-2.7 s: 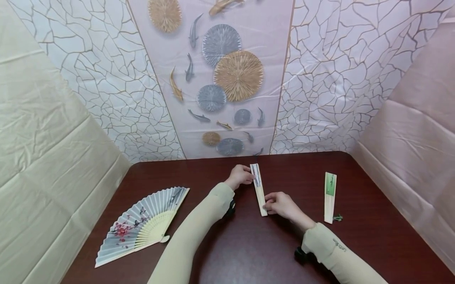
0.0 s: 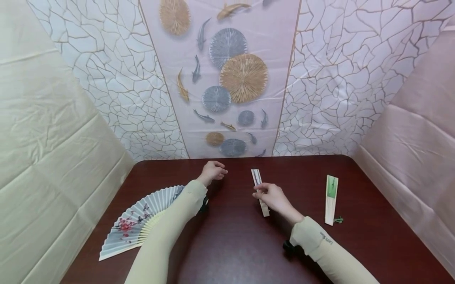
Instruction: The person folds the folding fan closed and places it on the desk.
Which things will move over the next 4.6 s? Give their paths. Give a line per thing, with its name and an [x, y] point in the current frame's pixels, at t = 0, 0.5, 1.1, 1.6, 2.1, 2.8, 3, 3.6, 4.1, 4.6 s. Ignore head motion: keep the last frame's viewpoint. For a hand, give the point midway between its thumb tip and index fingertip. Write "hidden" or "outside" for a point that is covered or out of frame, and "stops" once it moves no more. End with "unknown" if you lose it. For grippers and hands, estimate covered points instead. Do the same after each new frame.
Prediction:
grey folding fan with red blossoms: [144, 218] [144, 218] [144, 218] [144, 218] [144, 218] [144, 218] [144, 218] [173, 200] [192, 196] [195, 197]
left hand: [230, 168] [213, 168] [191, 167] [164, 173] [139, 186] [130, 201] [130, 202] [137, 202] [152, 198] [160, 194]
right hand: [258, 191] [247, 188] [234, 187] [222, 187] [212, 191] [199, 201] [197, 204] [197, 207] stops

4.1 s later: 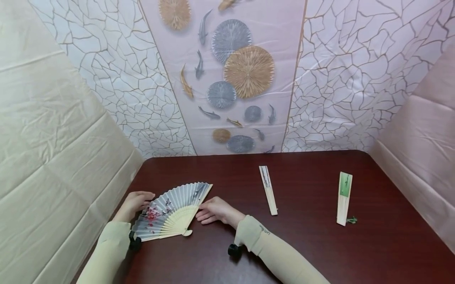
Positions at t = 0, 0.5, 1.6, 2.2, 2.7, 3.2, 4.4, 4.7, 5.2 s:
grey folding fan with red blossoms: [173, 210] [179, 209] [183, 195] [190, 178] [192, 166] [198, 150] [214, 134] [226, 129] [235, 127]
left hand: [159, 195] [168, 192] [169, 190] [170, 186] [167, 175] [166, 163] [174, 155] [181, 153] [192, 152]
right hand: [203, 207] [204, 207] [213, 193] [219, 181] [224, 170] [233, 155] [254, 147] [264, 145] [270, 145]

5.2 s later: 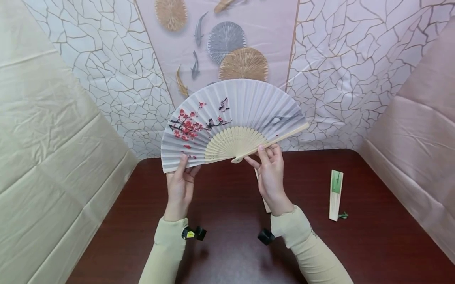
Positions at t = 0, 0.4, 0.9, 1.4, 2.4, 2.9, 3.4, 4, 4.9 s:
left hand: [188, 151] [200, 152] [206, 153] [211, 154] [211, 156] [210, 155] [210, 156] [211, 158] [215, 157]

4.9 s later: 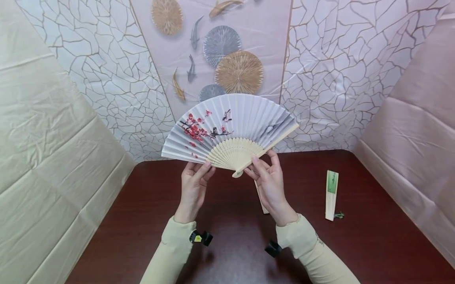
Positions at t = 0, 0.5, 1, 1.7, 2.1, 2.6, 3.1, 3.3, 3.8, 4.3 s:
grey folding fan with red blossoms: [231, 134] [230, 137] [229, 140] [229, 144] [228, 146] [228, 149] [228, 150] [228, 151] stops
left hand: [212, 158] [213, 159] [215, 161] [216, 162] [217, 162] [219, 163] [220, 165] stops
right hand: [261, 153] [259, 154] [259, 157] [256, 159] [255, 160] [254, 162] [253, 163] [253, 164] [252, 166] [251, 167]

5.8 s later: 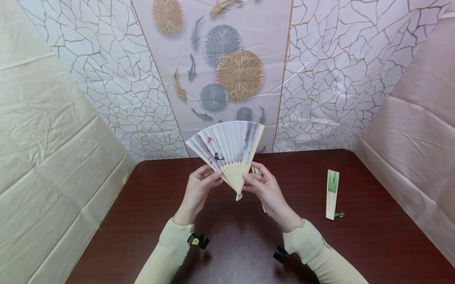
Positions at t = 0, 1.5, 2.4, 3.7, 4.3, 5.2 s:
grey folding fan with red blossoms: [229, 157] [232, 162] [233, 165] [231, 171] [232, 173] [233, 175]
left hand: [225, 169] [229, 172] [232, 174] [234, 178] stops
right hand: [250, 170] [249, 174] [248, 177] [244, 182] [244, 184] [242, 186]

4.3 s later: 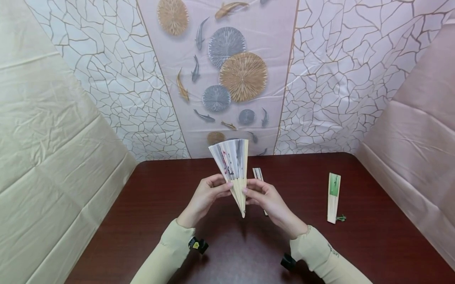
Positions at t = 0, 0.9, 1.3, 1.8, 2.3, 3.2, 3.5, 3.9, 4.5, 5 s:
grey folding fan with red blossoms: [235, 174] [236, 177] [235, 178] [234, 178] [231, 181] [228, 184] [228, 185] [227, 187] stops
left hand: [237, 181] [237, 182] [237, 183] [236, 182] [235, 180] [232, 181] [231, 180] [228, 179] stops
right hand: [246, 186] [244, 187] [244, 189] [242, 195] [240, 197] [240, 200] stops

